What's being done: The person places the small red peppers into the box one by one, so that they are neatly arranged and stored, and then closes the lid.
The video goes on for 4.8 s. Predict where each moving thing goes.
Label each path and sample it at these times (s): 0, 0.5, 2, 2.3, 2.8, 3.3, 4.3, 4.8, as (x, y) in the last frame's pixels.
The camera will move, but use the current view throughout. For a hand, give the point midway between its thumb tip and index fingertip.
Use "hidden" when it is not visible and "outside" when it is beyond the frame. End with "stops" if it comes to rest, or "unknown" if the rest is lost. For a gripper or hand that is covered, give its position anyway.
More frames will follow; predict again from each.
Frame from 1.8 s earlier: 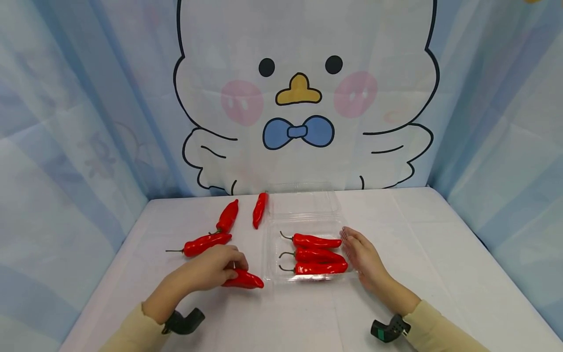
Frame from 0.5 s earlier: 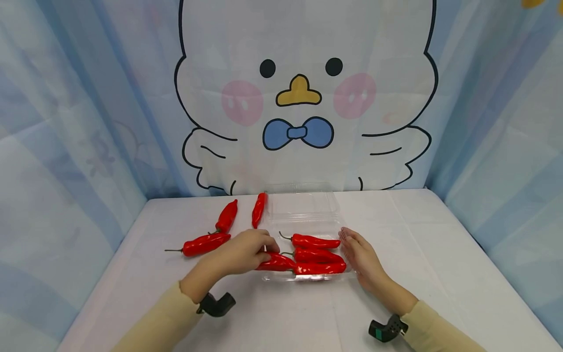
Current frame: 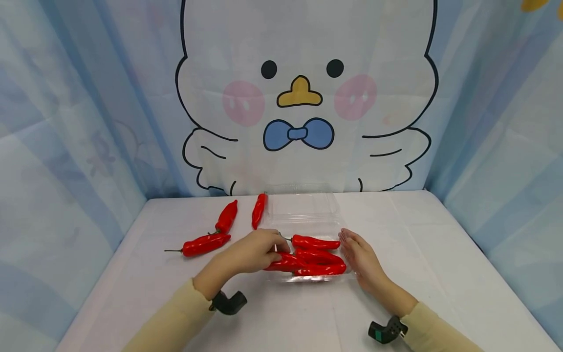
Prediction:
red chili pepper: (284, 263) (297, 262) (329, 265) (329, 265) (330, 265) (327, 263) stops
left hand: (288, 257) (300, 257) (330, 258) (331, 259) (331, 256) (327, 253) (313, 254) (313, 254)

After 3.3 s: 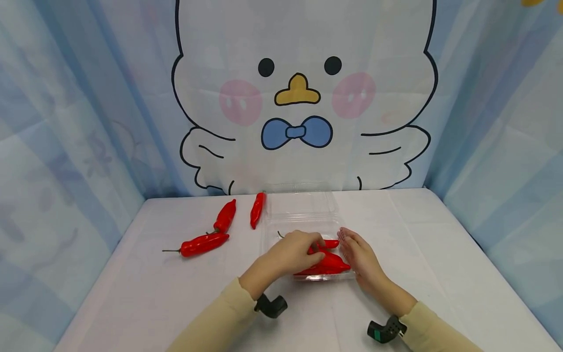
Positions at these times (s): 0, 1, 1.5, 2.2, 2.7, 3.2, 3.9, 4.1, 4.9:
left hand: (326, 252) (312, 254) (311, 253) (314, 255) (315, 258) (309, 254) (281, 241) (273, 238) (216, 229)

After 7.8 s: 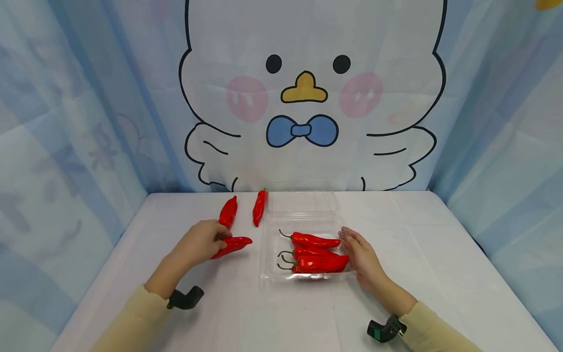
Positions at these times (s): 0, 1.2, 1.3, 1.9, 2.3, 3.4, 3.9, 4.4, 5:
red chili pepper: (226, 247) (262, 242) (268, 241) (294, 243) (303, 246) (317, 249) stops
left hand: (232, 242) (267, 235) (272, 236) (296, 237) (301, 240) (319, 242) (321, 245) (321, 243) (316, 240)

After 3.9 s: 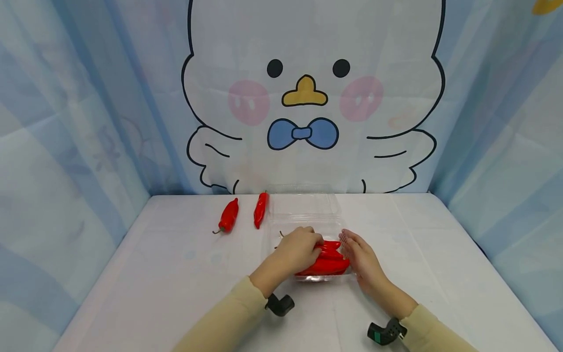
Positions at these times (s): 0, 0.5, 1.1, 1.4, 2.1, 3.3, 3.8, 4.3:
left hand: (322, 247) (322, 245) (317, 242) (309, 237) (275, 220) (235, 214) (231, 218) (230, 221)

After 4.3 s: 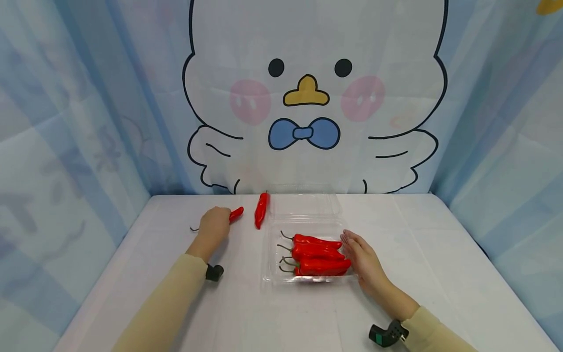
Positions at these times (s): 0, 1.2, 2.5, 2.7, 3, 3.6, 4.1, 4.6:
red chili pepper: (228, 218) (230, 220) (281, 220) (290, 223) (304, 229) (318, 236) (325, 242) (325, 241)
left hand: (230, 221) (234, 217) (283, 221) (291, 224) (304, 228) (319, 236) (323, 240) (322, 240)

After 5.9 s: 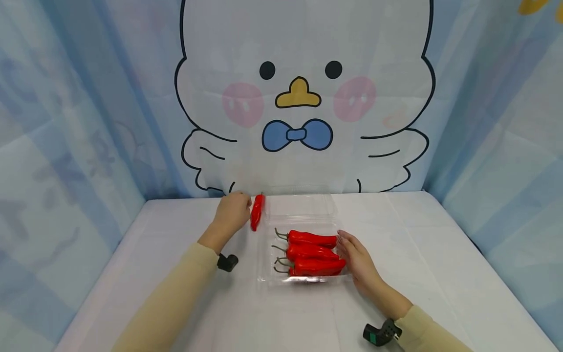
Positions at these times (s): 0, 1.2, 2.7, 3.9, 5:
red chili pepper: (257, 211) (257, 213) (247, 211) (247, 192) (290, 207)
left hand: (252, 206) (255, 209) (244, 207) (242, 190) (280, 197)

